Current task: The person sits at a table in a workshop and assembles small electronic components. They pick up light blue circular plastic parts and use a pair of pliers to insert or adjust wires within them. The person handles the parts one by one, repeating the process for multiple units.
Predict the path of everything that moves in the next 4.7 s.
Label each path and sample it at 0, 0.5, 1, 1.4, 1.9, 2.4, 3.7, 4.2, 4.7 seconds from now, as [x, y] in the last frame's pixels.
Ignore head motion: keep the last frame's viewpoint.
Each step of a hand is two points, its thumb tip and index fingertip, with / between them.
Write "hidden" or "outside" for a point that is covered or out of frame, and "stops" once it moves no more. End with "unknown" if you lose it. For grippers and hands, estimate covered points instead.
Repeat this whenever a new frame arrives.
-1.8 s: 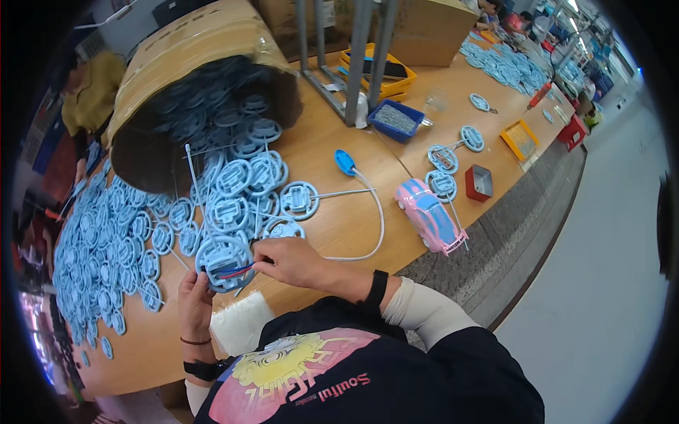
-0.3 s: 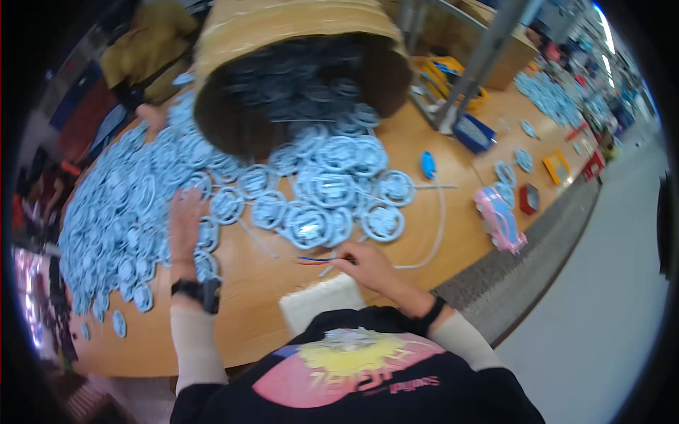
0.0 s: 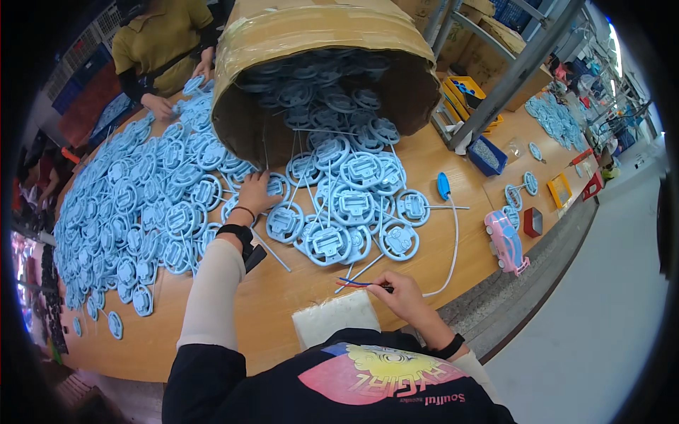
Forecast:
white test cable with red and blue probes: [363, 284] [362, 272] [367, 239] [378, 228] [357, 272] [354, 281] [356, 271] [343, 278] [338, 282]
light blue steering-wheel remote: [273, 188] [279, 180] [363, 269] [367, 275] [341, 269] [338, 273] hidden hidden hidden
light blue steering-wheel remote: [284, 222] [284, 222] [284, 222] [284, 222] [284, 222] [284, 222] [279, 226] [297, 285] [299, 299]
left hand: [278, 197]/[267, 171] [292, 192]/[268, 163] [367, 291]/[356, 251] [337, 271]/[347, 262] [310, 262]/[314, 248] [299, 267]/[305, 255] [292, 226]/[270, 206] [272, 276]/[269, 267] [296, 297]/[283, 295]
right hand: [371, 289]/[376, 285] [376, 278]/[378, 275] [378, 250]/[378, 250] [387, 245]/[386, 242] [375, 273]/[380, 268] [371, 282]/[376, 276] [369, 275]/[373, 270] [359, 281]/[364, 276] [352, 284]/[357, 277]

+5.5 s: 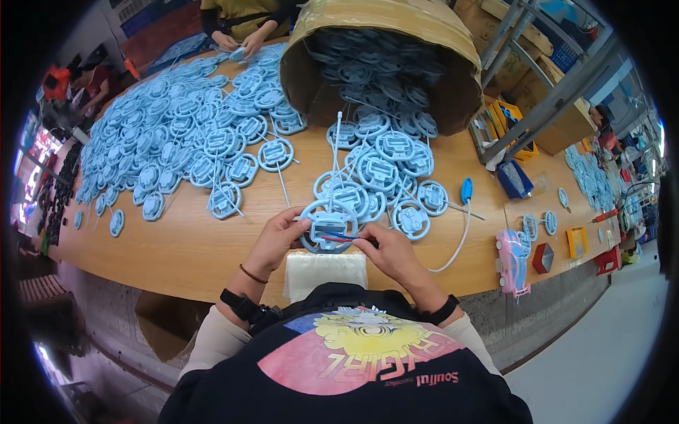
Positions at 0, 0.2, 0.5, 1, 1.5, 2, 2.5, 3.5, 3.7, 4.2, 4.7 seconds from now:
white test cable with red and blue probes: [343, 238] [348, 237] [339, 238] [343, 228] [377, 218] [349, 238] [346, 238] [369, 222] [366, 224] [348, 235] [341, 238]
light blue steering-wheel remote: [329, 226] [333, 224] [323, 224] [280, 191] hidden hidden hidden hidden hidden hidden hidden
light blue steering-wheel remote: [348, 199] [348, 199] [348, 199] [348, 199] [348, 199] [336, 223] [344, 223] hidden hidden hidden hidden
light blue steering-wheel remote: hidden hidden [341, 189] [341, 189] [341, 189] [341, 189] [341, 189] [333, 202] [311, 198] [341, 219] [340, 229]
left hand: [308, 221]/[313, 211] [311, 218]/[318, 212] [300, 214]/[316, 216] [256, 176]/[273, 171] [334, 196]/[329, 199] [314, 221]/[322, 220] [313, 214]/[328, 217] [335, 217]/[326, 189] [319, 213]/[315, 197] [315, 210]/[326, 205] [312, 204]/[330, 209]
right hand: [358, 243]/[365, 239] [362, 242]/[369, 239] [353, 242]/[360, 239] [357, 234]/[364, 232] [387, 229]/[394, 230] [365, 244]/[372, 242] [361, 243]/[369, 241] [379, 231]/[384, 232] [378, 233]/[384, 233] [363, 242]/[372, 240] [359, 244]/[367, 242]

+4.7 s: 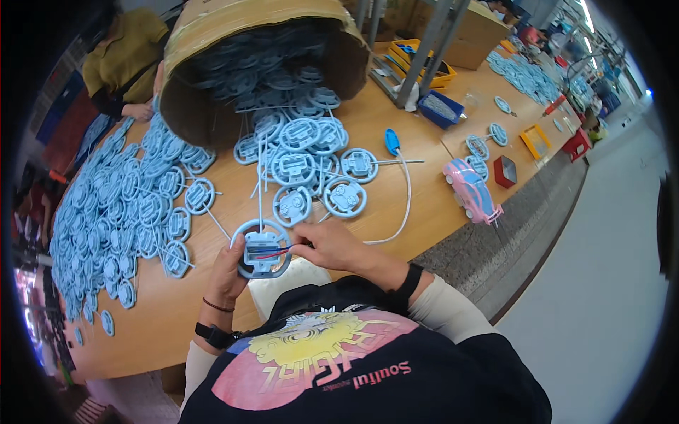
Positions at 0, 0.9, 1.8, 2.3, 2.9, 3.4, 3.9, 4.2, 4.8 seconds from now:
white test cable with red and blue probes: [276, 251] [281, 245] [288, 234] [280, 239] [276, 240] [306, 217] [319, 208] [305, 226] [290, 241]
light blue steering-wheel remote: [261, 248] [232, 234] hidden hidden hidden hidden hidden hidden hidden
light blue steering-wheel remote: [292, 205] [292, 205] [274, 236] [259, 232] [265, 233] hidden hidden hidden hidden
light blue steering-wheel remote: [292, 167] [292, 167] [292, 167] [292, 167] [292, 167] [292, 167] [291, 197] [283, 220] [276, 235]
left hand: [236, 233]/[256, 228] [202, 227]/[220, 220] [261, 224]/[267, 227] [240, 233]/[249, 226] [235, 230]/[256, 222] [229, 178]/[240, 178] [273, 196]/[279, 199] [262, 220]/[272, 221] [254, 223]/[274, 220]
right hand: [294, 250]/[303, 243] [297, 246]/[304, 240] [302, 234]/[312, 230] [296, 241]/[306, 233] [293, 242]/[301, 236] [322, 221]/[330, 218] [333, 212]/[341, 211] [321, 227]/[330, 224] [308, 241]/[315, 236]

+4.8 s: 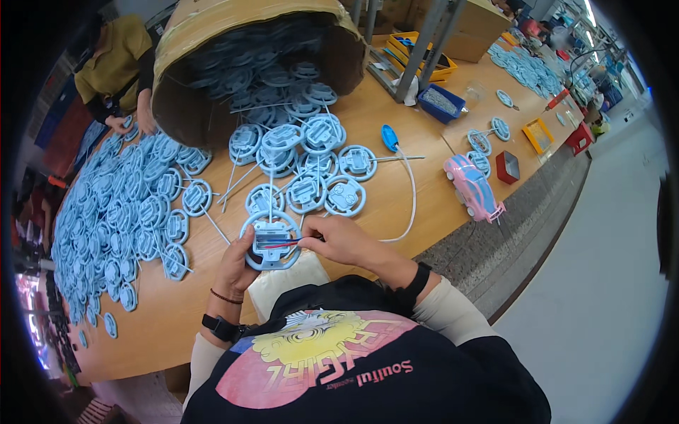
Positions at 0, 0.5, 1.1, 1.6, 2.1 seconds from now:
white test cable with red and blue probes: [285, 244] [279, 248] [307, 217] [300, 229] [295, 238]
light blue steering-wheel remote: [264, 201] [264, 201] [268, 207] [280, 227] [283, 231]
left hand: [249, 227]/[270, 222] [240, 233]/[263, 226] [256, 199]/[247, 194] [261, 221]/[267, 223] [257, 229]/[266, 223]
right hand: [304, 243]/[311, 238] [296, 248]/[304, 241] [322, 220]/[330, 218] [314, 231]/[324, 227] [310, 240]/[319, 234]

